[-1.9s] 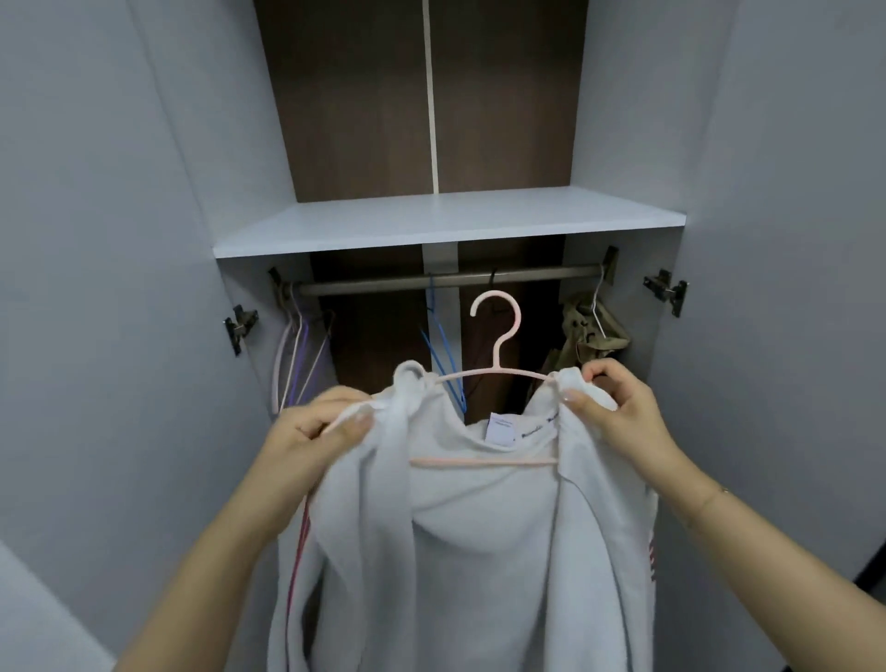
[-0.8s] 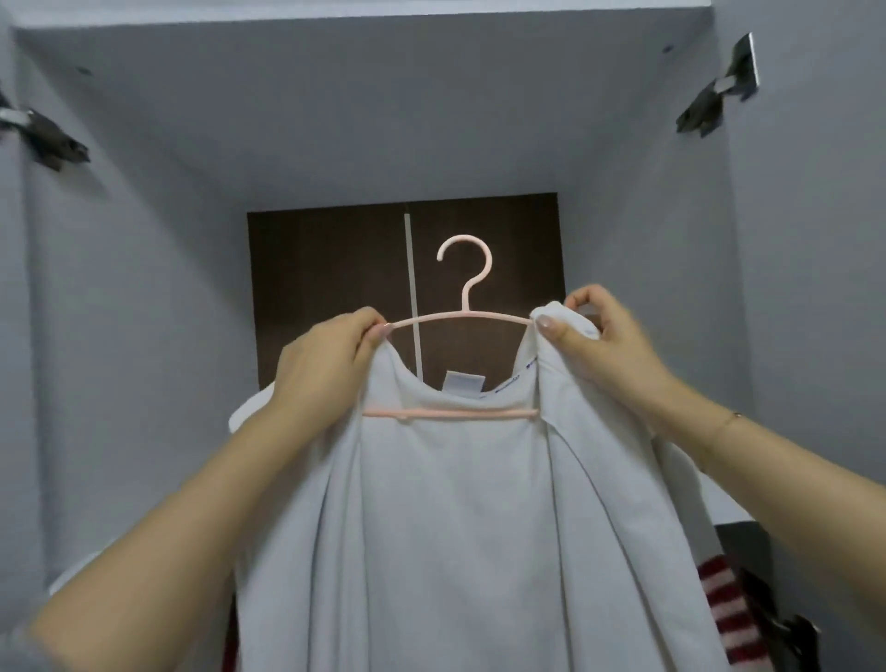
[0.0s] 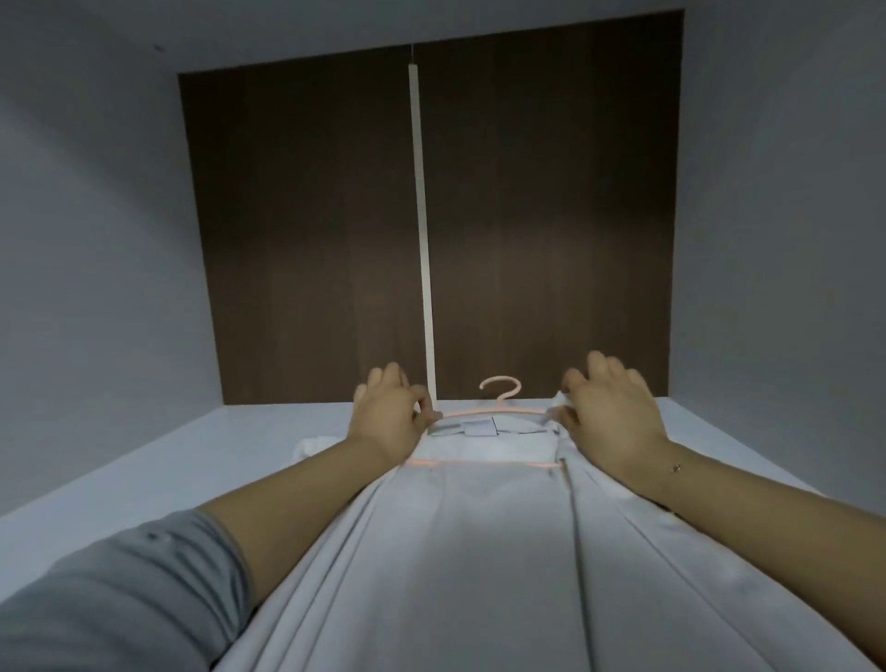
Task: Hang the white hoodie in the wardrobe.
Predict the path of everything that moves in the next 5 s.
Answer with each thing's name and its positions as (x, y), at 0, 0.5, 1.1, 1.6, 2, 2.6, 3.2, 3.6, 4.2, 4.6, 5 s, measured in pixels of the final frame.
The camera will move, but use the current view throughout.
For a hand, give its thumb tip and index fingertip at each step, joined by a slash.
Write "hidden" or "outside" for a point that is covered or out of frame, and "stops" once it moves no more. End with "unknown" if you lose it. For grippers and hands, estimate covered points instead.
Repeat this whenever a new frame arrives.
white hoodie with red stripes: (491, 554) (478, 631) outside outside outside outside hidden hidden hidden hidden hidden
pink plastic hanger: (498, 410) (492, 420) (469, 447) stops
left hand: (438, 406)/(428, 412) (406, 447)/(414, 460) outside outside outside unknown
right hand: (551, 398)/(567, 386) (586, 435)/(598, 442) unknown

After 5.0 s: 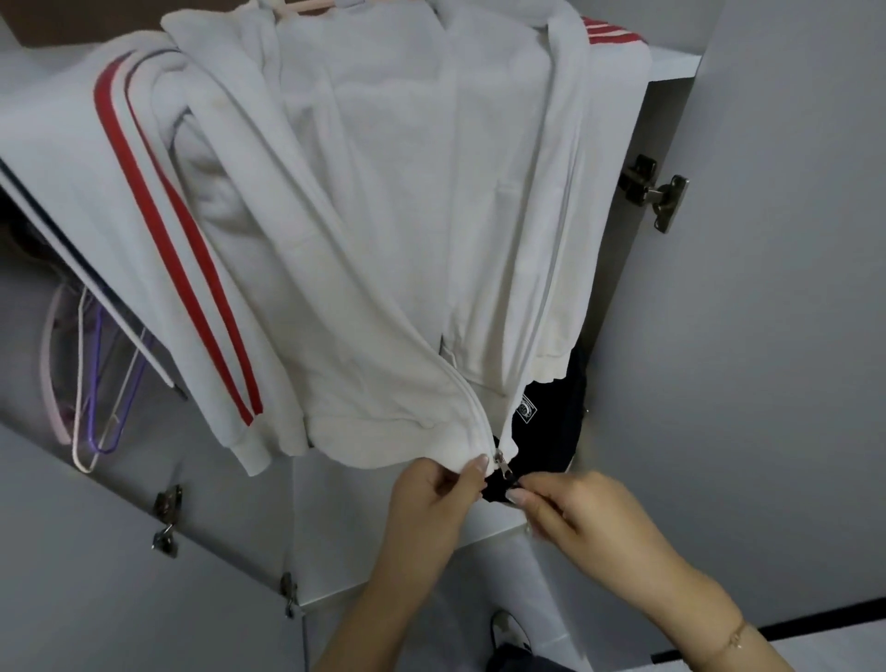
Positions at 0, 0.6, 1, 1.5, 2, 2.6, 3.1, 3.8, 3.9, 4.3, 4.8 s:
white hoodie with red stripes: (374, 229) (320, 229) (263, 228) (286, 243) (318, 193) (366, 178) (378, 149) (386, 108) (384, 108) (388, 72) (359, 141)
pink plastic hanger: (316, 6) (316, 6) (316, 6) (316, 6) (316, 6) (316, 6) (316, 6) hidden hidden hidden outside
left hand: (480, 455)/(482, 486) (460, 447)/(458, 476) (418, 430)/(432, 433) (399, 467)/(404, 487) (451, 227)/(427, 244) (406, 220)/(393, 192) outside/(390, 32) outside outside outside outside
right hand: (511, 487)/(535, 515) (499, 387)/(510, 397) (423, 411)/(476, 434) (473, 180)/(491, 182) (390, 87)/(451, 119) outside outside outside outside outside outside

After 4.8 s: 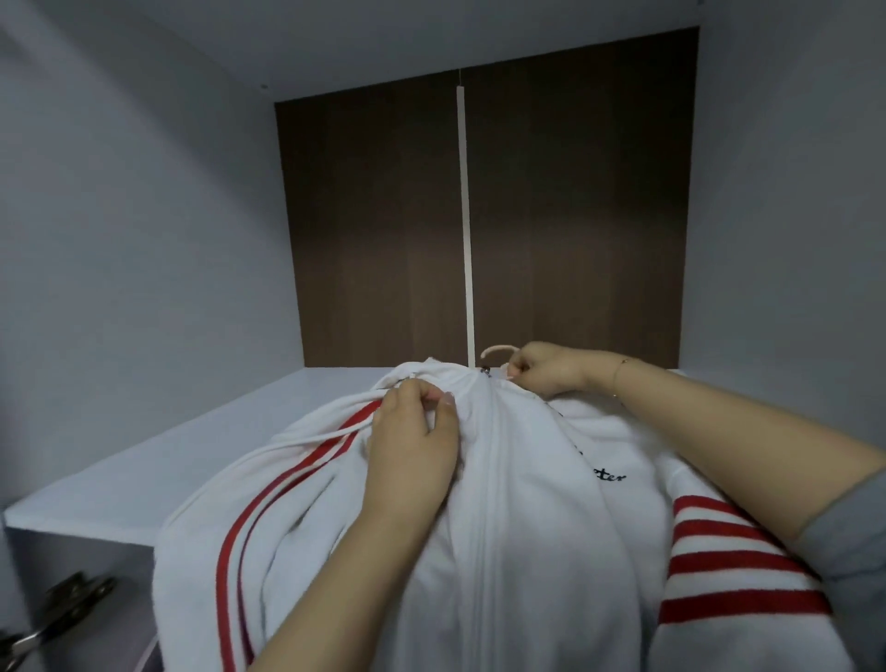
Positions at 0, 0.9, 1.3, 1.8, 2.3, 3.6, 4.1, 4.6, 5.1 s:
white hoodie with red stripes: (478, 527) outside outside hidden hidden outside outside outside hidden
pink plastic hanger: (504, 355) outside outside hidden hidden (659, 609) (654, 639) (654, 639) hidden
left hand: (439, 396)/(441, 398) (49, 670)/outside outside unknown
right hand: (509, 378)/(519, 385) outside unknown

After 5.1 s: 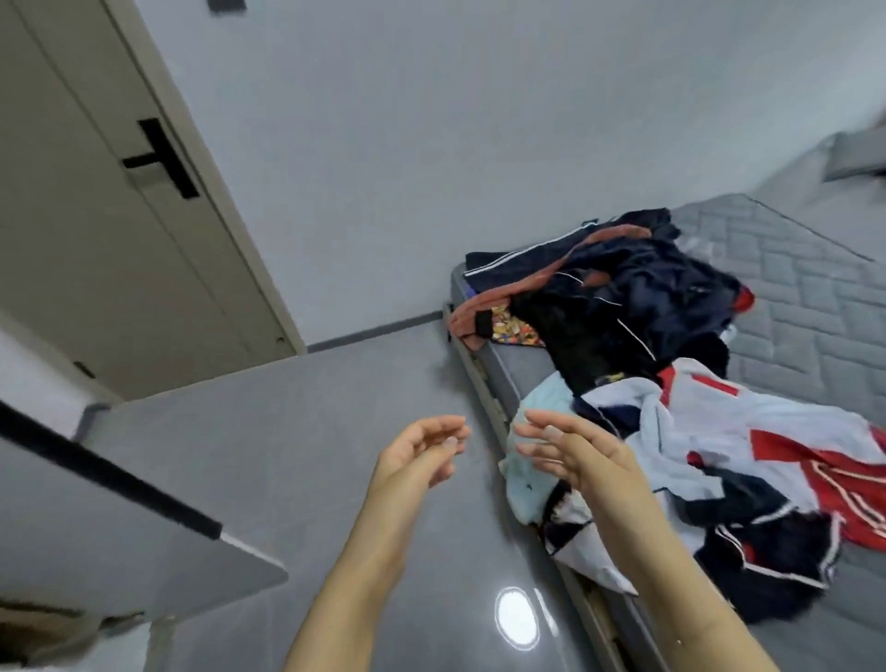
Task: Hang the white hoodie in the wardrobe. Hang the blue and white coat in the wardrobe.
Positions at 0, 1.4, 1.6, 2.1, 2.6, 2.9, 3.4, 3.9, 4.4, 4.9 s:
navy blue and white coat: (699, 513) (707, 466) (700, 480) (775, 452) (828, 424) (822, 414) (827, 419) (812, 405) (679, 468) outside
left hand: (440, 446)/(453, 428) (771, 501)/(730, 474) (757, 510)/(731, 499) (804, 429)/(820, 437) (817, 374)/(824, 392) (841, 376)/(833, 390) (814, 356)/(808, 317) (770, 287)/(786, 299) (537, 364)/(562, 366) outside/(107, 625)
right hand: (533, 430)/(512, 418) (854, 502)/(841, 489) (867, 517)/(854, 504) (809, 500)/(807, 461) (841, 450)/(855, 469) outside/(883, 426) outside outside (619, 440)/(610, 446) (329, 431)/(319, 465)

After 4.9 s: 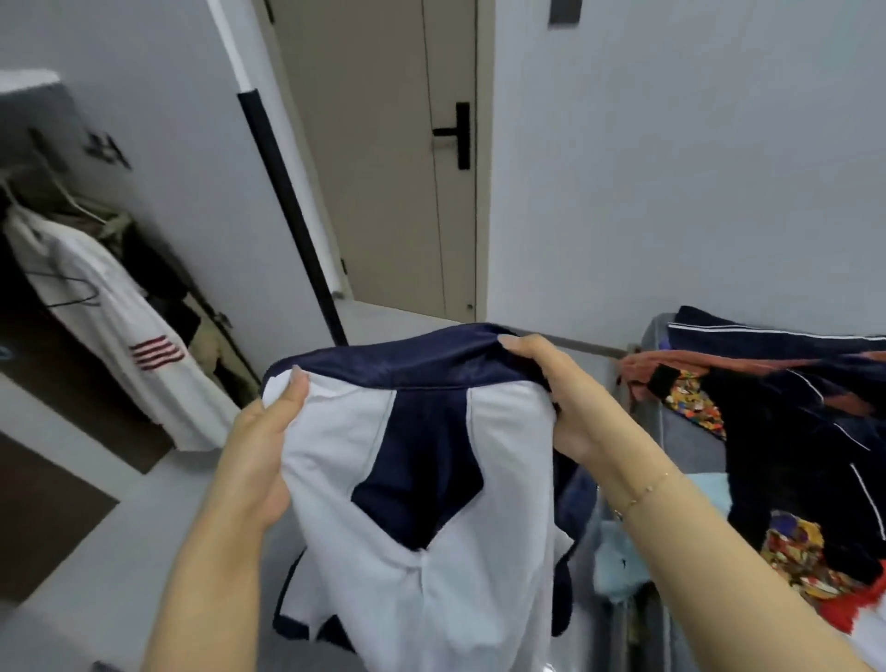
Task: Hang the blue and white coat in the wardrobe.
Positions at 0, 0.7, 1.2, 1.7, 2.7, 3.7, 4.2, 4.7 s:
navy blue and white coat: (422, 492) (134, 383) (49, 310) outside outside outside outside outside
dark purple wire hanger: (58, 284) (58, 284) (58, 284) outside outside (21, 406) outside outside
left hand: (303, 369)/(328, 379) (62, 371)/(81, 366) outside outside outside outside outside outside
right hand: (489, 343)/(471, 360) (128, 279)/(130, 306) (37, 269)/(34, 277) outside (24, 262)/(36, 277) outside/(28, 414) outside (53, 503)/(35, 493)

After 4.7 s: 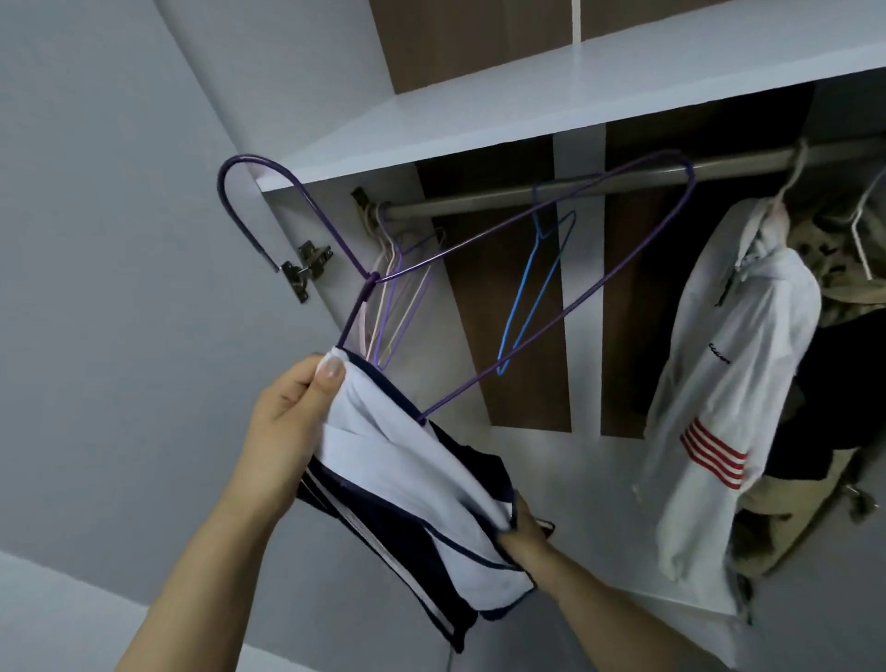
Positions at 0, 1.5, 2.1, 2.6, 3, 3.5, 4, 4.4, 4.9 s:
navy blue and white coat: (415, 499) (482, 545) (518, 552) (587, 587) (577, 612) (523, 581) (454, 496) (550, 176) outside
dark purple wire hanger: (429, 298) (484, 398) (525, 362) (556, 422) (549, 450) (538, 417) (506, 276) outside outside
left hand: (335, 359)/(328, 403) (400, 432)/(406, 447) (422, 457)/(434, 459) (436, 421)/(432, 439) (437, 486)/(414, 478) (433, 422)/(427, 416) (374, 298)/(398, 290) outside outside
right hand: (492, 530)/(502, 492) (575, 380)/(564, 382) (592, 379)/(595, 362) (638, 452)/(633, 445) (638, 474)/(619, 459) (595, 439)/(592, 429) (591, 292)/(587, 231) outside outside

